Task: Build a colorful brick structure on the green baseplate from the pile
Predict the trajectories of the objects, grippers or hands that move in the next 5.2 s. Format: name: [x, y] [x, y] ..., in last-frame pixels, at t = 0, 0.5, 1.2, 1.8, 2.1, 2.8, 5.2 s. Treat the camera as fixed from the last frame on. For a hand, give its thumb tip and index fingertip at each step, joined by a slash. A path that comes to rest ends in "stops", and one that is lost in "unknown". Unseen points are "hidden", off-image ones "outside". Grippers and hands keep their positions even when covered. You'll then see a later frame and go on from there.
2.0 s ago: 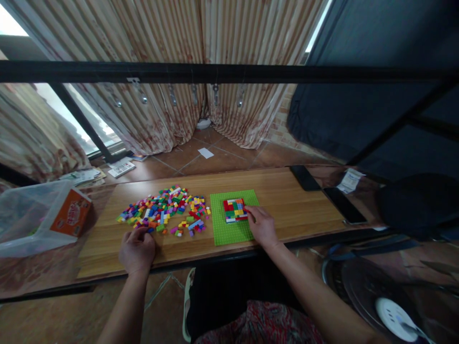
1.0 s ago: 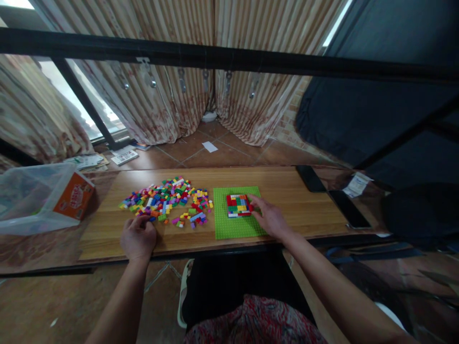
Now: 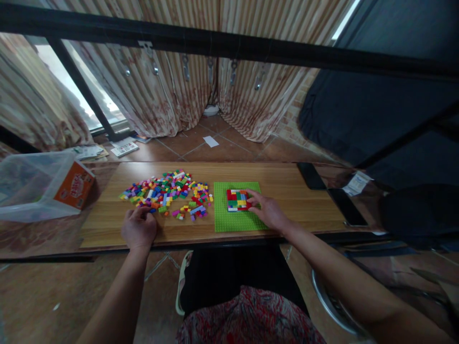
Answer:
left hand: [148, 213]/[150, 209] [148, 214]/[149, 209] [148, 214]/[150, 208] [149, 214]/[151, 209] [149, 214]/[151, 209] [148, 214]/[150, 209] [203, 268]/[210, 258]
right hand: [250, 209]/[243, 191] [251, 210]/[248, 192] [248, 200]/[251, 202] [249, 204]/[250, 206] [248, 205]/[249, 208] [246, 205]/[249, 209] [207, 205]/[205, 202]

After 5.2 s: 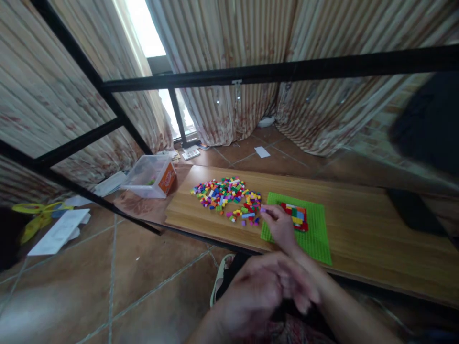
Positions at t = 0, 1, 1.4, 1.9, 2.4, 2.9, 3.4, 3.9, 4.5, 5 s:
small lavender brick: [263, 210] [311, 214] [306, 215] [301, 214] stops
left hand: [263, 268]/[266, 262] [255, 221]/[249, 219] [254, 221]/[248, 218] [253, 221]/[248, 217] [254, 221]/[249, 217] [250, 219]/[249, 216] [246, 219]/[249, 217] stops
right hand: [262, 212]/[260, 209] [311, 216]/[309, 214] [307, 216]/[301, 215] [303, 216]/[302, 216] [303, 216]/[304, 218] [335, 221]/[327, 228] [268, 238]/[261, 236] [255, 217]/[249, 214] [249, 215]/[247, 212] [247, 209]/[244, 210]

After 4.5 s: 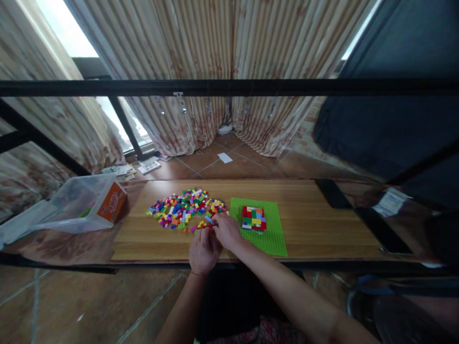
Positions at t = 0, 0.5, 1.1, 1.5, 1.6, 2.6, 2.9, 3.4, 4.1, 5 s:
right hand: [214, 227]/[212, 224] [211, 222]/[209, 223] [214, 224]/[214, 226] [242, 229]/[246, 205] [248, 232]/[246, 207] [268, 236]/[270, 218] [270, 230]/[269, 217] [263, 230]/[262, 216] [210, 217]/[205, 214] [261, 230]/[259, 222]

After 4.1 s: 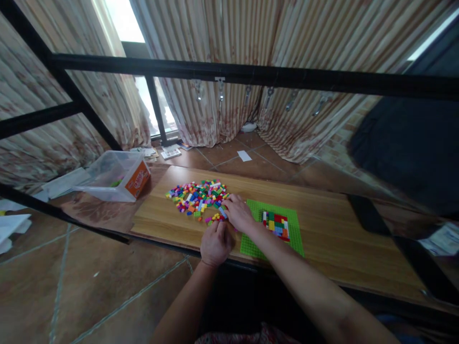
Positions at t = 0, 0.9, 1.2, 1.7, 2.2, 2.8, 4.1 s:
small yellow brick: hidden [282, 225] [267, 222] [268, 219] [267, 221] [270, 223] hidden
left hand: [227, 231]/[228, 233] [226, 229]/[228, 229] [226, 229]/[228, 230] [227, 229]/[228, 230] [227, 229]/[228, 229] [228, 230]/[228, 230] [270, 220]/[269, 221]
right hand: [225, 210]/[221, 206] [280, 235]/[278, 226] [267, 228]/[265, 222] [267, 221]/[268, 227] [268, 226]/[267, 226] [270, 227]/[270, 228] [308, 234]/[298, 229]

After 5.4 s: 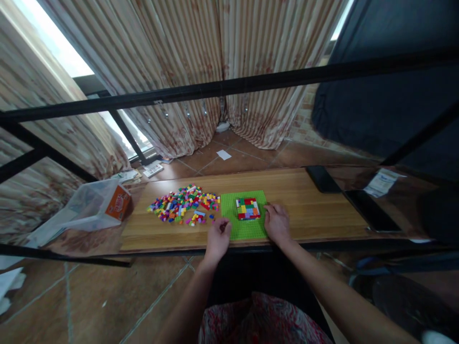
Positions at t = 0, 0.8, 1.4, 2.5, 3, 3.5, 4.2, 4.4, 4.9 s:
left hand: [231, 224]/[231, 223] [172, 227]/[174, 222] [164, 221]/[162, 211] [163, 224]/[164, 213] [163, 224]/[164, 213] [163, 224]/[164, 213] [163, 223]/[168, 219] [162, 224]/[167, 220] [160, 226]/[164, 221]
right hand: [268, 213]/[264, 208] [247, 213]/[245, 208] [205, 199]/[205, 192] [206, 218]/[201, 214] [203, 214]/[202, 212] [200, 193]/[197, 191] [192, 203]/[192, 206] [185, 201]/[185, 205] [167, 208]/[163, 208]

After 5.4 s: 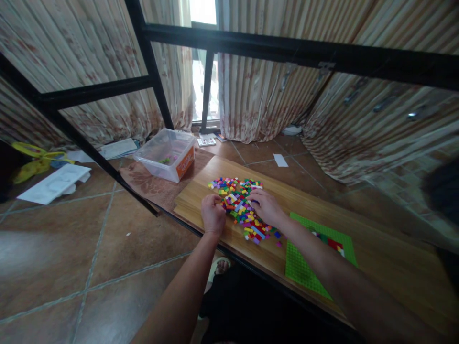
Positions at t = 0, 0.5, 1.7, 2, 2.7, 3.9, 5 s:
small orange brick: hidden hidden hidden [259, 236] [355, 250] [333, 234] [326, 235]
right hand: [252, 202]/[244, 202] [235, 200]/[231, 196] [244, 208]/[243, 210] [260, 240]/[255, 232] [357, 252]/[349, 252] [337, 236]/[334, 241] [325, 234]/[323, 240]

